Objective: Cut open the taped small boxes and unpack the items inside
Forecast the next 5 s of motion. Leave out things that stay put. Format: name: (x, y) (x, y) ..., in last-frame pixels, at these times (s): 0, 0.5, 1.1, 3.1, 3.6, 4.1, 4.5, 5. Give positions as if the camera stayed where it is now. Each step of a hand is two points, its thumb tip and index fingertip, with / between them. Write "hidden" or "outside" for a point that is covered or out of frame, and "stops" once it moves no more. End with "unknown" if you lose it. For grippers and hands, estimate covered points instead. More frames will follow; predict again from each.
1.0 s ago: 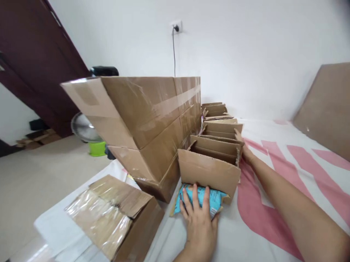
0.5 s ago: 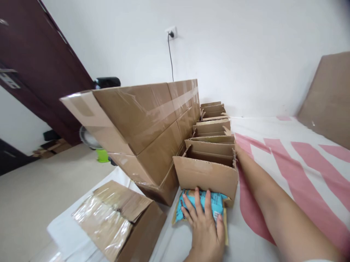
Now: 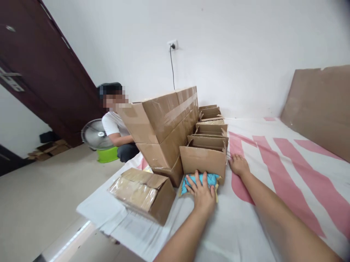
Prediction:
small taped cardboard box: (143, 195) (143, 195) (151, 204) (221, 228) (228, 238) (237, 243) (244, 243) (241, 255)
left hand: (210, 188)/(205, 174) (216, 192)/(203, 177) (132, 198)/(126, 190) (189, 235)/(192, 231) (192, 240)/(196, 232) (191, 237)/(194, 236) (188, 234)/(192, 237) (180, 233)/(189, 240)
right hand: (228, 159)/(231, 154) (253, 213)/(254, 196) (265, 242)/(261, 218) (272, 245)/(267, 224) (274, 245)/(268, 225) (278, 248)/(267, 229) (279, 248)/(269, 233) outside/(318, 252)

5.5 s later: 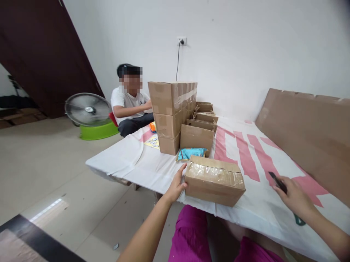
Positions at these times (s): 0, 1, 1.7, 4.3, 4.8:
small taped cardboard box: (214, 180) (210, 184) (213, 182) (212, 188) hidden
green utility knife: (287, 196) (228, 162) (273, 173) (304, 225) (304, 225)
left hand: (186, 183)/(186, 165) (195, 197)/(193, 167) (196, 198)/(191, 164) (193, 193)/(189, 166) unknown
right hand: (275, 185)/(275, 180) (208, 166)/(202, 164) (251, 174)/(238, 173) (228, 185)/(224, 177) (221, 189)/(218, 174)

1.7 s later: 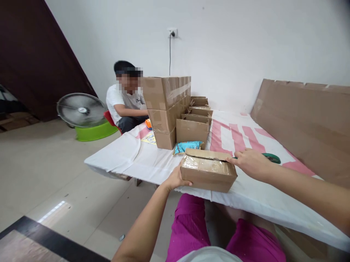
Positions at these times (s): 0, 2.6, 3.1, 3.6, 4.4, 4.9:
small taped cardboard box: (208, 171) (207, 177) hidden hidden (187, 159) (187, 159)
green utility knife: (259, 157) (284, 198) stops
yellow snack box: hidden (208, 165) (207, 166) (255, 154) (229, 179) (241, 168)
right hand: (241, 160)/(231, 160) (221, 172)/(217, 165) (214, 176)/(212, 163) (269, 166)/(272, 155) (237, 193)/(238, 185) (253, 175)/(253, 167)

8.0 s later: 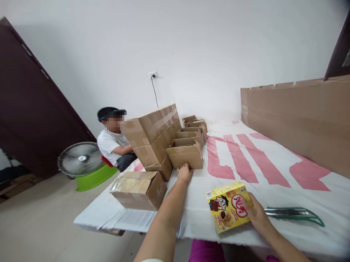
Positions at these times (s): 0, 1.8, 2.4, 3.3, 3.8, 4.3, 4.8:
small taped cardboard box: (138, 191) hidden (208, 200) (231, 210) (234, 214) (235, 210) (233, 208)
green utility knife: (293, 214) (293, 214) (296, 221) (239, 187) (266, 193) (310, 200) (263, 194)
yellow snack box: (230, 207) (182, 166) stops
right hand: (240, 198)/(238, 196) (234, 209)/(232, 200) (265, 207)/(258, 201) (218, 190)/(210, 184) (240, 199)/(236, 200) (273, 206)/(269, 213) (237, 200)/(232, 198)

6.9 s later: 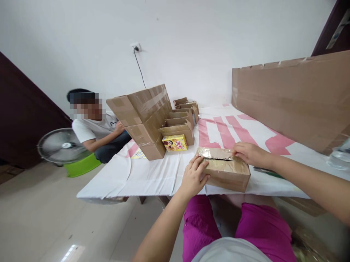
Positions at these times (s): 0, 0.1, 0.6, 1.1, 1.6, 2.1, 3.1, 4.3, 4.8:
green utility knife: (268, 172) (268, 172) (269, 171) (271, 171) (262, 145) (242, 155) (256, 153) (317, 187) (267, 176)
left hand: (208, 175)/(209, 162) (209, 175)/(209, 162) (220, 160)/(221, 151) (219, 154)/(220, 150) (217, 152)/(219, 152) (218, 154)/(220, 153) (229, 153)/(226, 150) (206, 193)/(204, 193) (195, 174)/(195, 165)
right hand: (236, 154)/(234, 158) (235, 154)/(232, 157) (230, 152)/(221, 151) (262, 164)/(259, 158) (258, 148)/(252, 140) (243, 157)/(231, 152) (242, 157)/(242, 151) (300, 179)/(308, 184) (261, 173)/(262, 167)

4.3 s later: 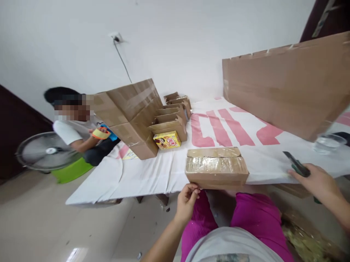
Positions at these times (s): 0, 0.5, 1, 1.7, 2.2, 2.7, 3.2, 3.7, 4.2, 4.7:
green utility knife: (303, 172) (257, 166) (257, 163) (245, 155) (245, 155) (245, 155) (257, 162) (254, 161) (251, 161) (235, 173)
left hand: (198, 188)/(197, 188) (186, 170)/(186, 162) (192, 171)/(193, 167) (194, 164)/(192, 165) (194, 159)/(195, 157) (193, 164)/(189, 158) (194, 162)/(191, 154) (205, 168)/(201, 161) (207, 173)/(202, 161) (208, 172)/(202, 162)
right hand: (288, 166)/(295, 170) (253, 163)/(254, 157) (252, 160)/(250, 156) (238, 165)/(235, 156) (236, 163)/(234, 152) (237, 166)/(235, 154) (252, 161)/(253, 155) unknown

